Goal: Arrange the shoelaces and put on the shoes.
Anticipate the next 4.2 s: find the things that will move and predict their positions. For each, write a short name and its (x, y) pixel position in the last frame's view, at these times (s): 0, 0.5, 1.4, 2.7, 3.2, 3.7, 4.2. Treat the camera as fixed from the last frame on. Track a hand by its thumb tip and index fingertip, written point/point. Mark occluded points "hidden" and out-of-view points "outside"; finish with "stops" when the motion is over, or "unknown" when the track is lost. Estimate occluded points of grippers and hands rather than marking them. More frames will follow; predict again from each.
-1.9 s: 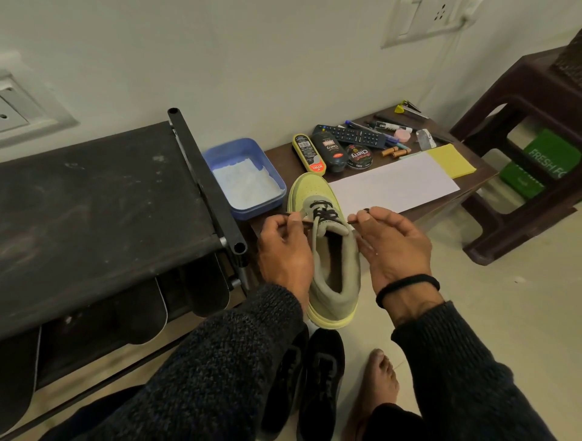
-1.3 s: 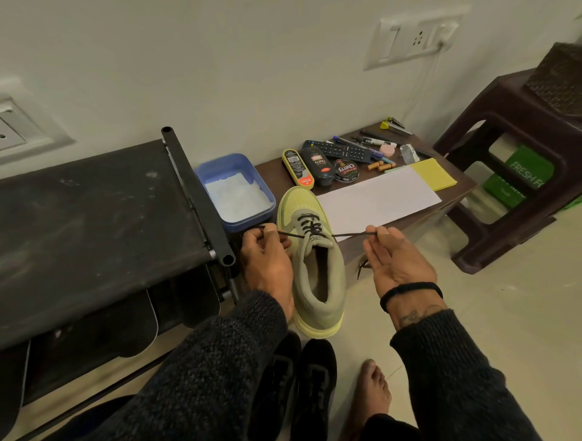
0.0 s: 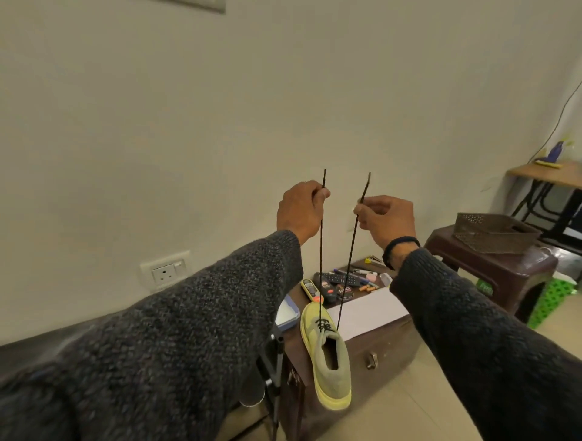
left hand: (322, 188)/(324, 194) (345, 186)/(347, 188) (333, 257)/(331, 261) (336, 338)/(341, 333) (342, 341)/(341, 341) (328, 355)/(326, 360) (329, 353)/(326, 351)
right hand: (359, 206)/(361, 201) (346, 203)/(348, 200) (348, 274)/(348, 270) (344, 345)/(342, 339) (357, 332)/(361, 329) (334, 350)/(332, 346) (331, 343)/(337, 331)

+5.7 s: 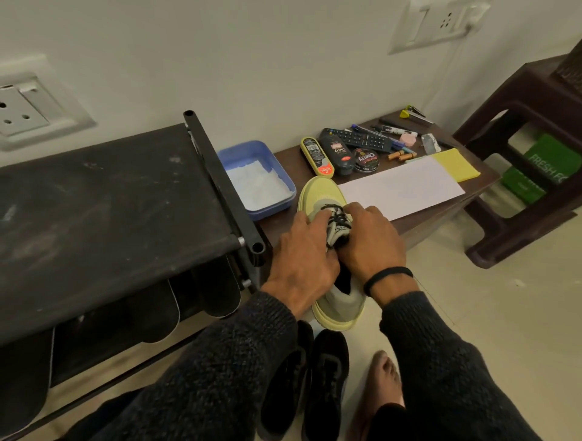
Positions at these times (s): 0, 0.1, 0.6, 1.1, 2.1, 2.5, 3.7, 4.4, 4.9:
yellow and grey sneaker with black laces: (335, 248) (336, 247) (332, 241) (340, 284) outside outside outside stops
left hand: (335, 244)/(336, 207) (334, 241)/(332, 206) (339, 265)/(315, 231) (333, 409)/(367, 341) outside outside outside outside unknown
right hand: (335, 234)/(344, 217) (333, 246)/(345, 216) (339, 323)/(337, 279) (363, 391)/(371, 362) outside outside outside outside unknown

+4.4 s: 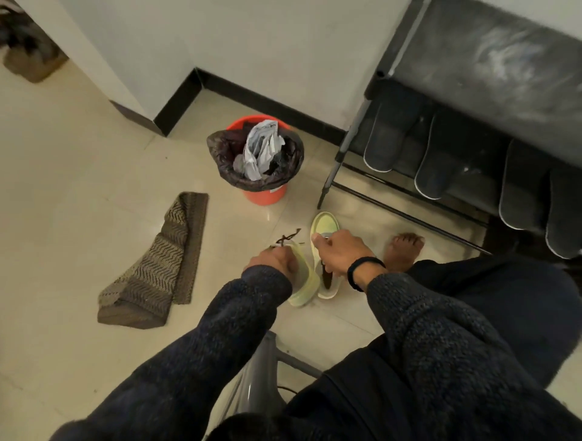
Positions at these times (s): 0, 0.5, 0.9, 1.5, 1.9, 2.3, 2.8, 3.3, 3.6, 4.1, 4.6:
yellow and grey sneaker with black laces: (297, 271) hidden hidden hidden hidden hidden outside outside outside outside outside
left hand: (291, 270)/(294, 265) (463, 320)/(468, 317) outside outside outside outside outside outside outside outside outside
right hand: (307, 231)/(322, 252) (421, 261)/(426, 251) outside outside outside outside outside outside outside outside outside

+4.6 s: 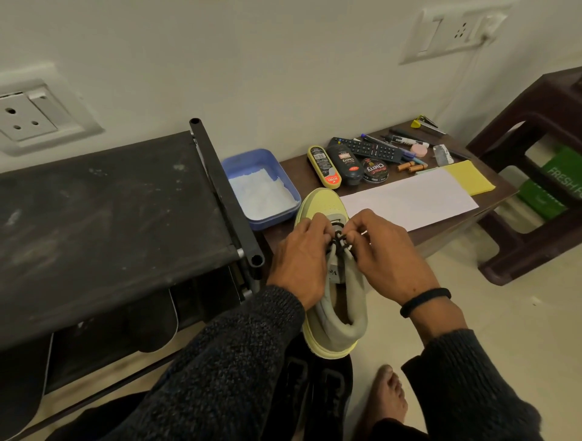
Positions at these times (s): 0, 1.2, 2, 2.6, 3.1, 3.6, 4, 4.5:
yellow and grey sneaker with black laces: (333, 271) (333, 271) (337, 267) (333, 266) (335, 269) (340, 260) stops
left hand: (324, 238)/(333, 235) (318, 223)/(326, 225) (324, 247)/(313, 253) (328, 247)/(317, 251) (338, 242)/(323, 217) (332, 226)/(341, 223) (323, 218)/(335, 221) (303, 224)/(323, 226)
right hand: (352, 233)/(346, 233) (343, 225)/(342, 218) (368, 263)/(367, 254) (331, 265)/(335, 256) (343, 243)/(346, 235) (357, 233)/(380, 233) (358, 232)/(364, 222) (376, 243)/(388, 229)

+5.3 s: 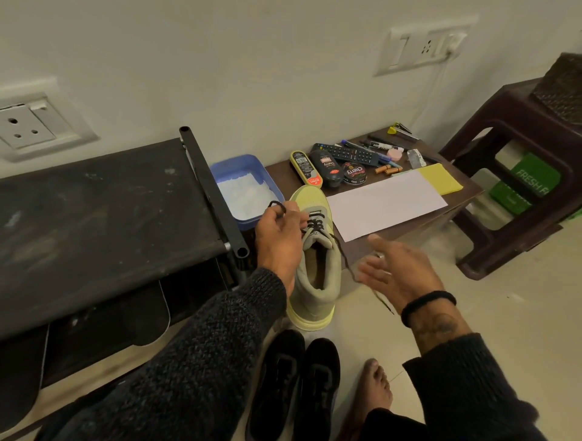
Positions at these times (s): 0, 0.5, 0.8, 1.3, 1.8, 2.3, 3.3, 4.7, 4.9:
yellow and grey sneaker with black laces: (315, 255) (312, 253) (310, 254) (310, 260) (295, 297) (284, 336) (297, 284) (312, 275) (310, 272)
left hand: (293, 203)/(301, 207) (298, 219)/(310, 221) (283, 228)/(300, 228) (288, 155)/(311, 163) outside unknown
right hand: (368, 237)/(377, 245) (325, 223)/(323, 232) (329, 233)/(326, 233) (371, 171)/(363, 170) outside unknown

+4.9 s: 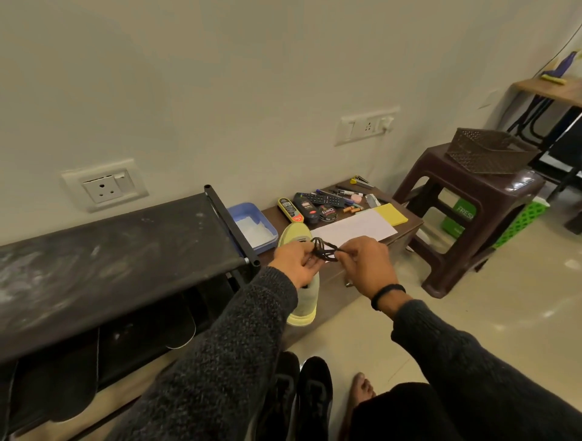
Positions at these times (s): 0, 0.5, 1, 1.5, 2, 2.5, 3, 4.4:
yellow and grey sneaker with black laces: (302, 275) (297, 269) (296, 269) (298, 267) stops
left hand: (315, 248)/(316, 246) (301, 267)/(297, 264) (296, 271)/(296, 270) (301, 265)/(295, 250) (299, 260)/(299, 262) (299, 266)/(296, 257) (297, 261)/(293, 243) (320, 286)/(315, 276)
right hand: (338, 252)/(338, 256) (306, 261)/(306, 258) (311, 267)/(308, 267) (304, 259)/(309, 252) (306, 274)/(301, 266) (306, 259)/(312, 248) (300, 257)/(313, 241) (310, 281)/(315, 285)

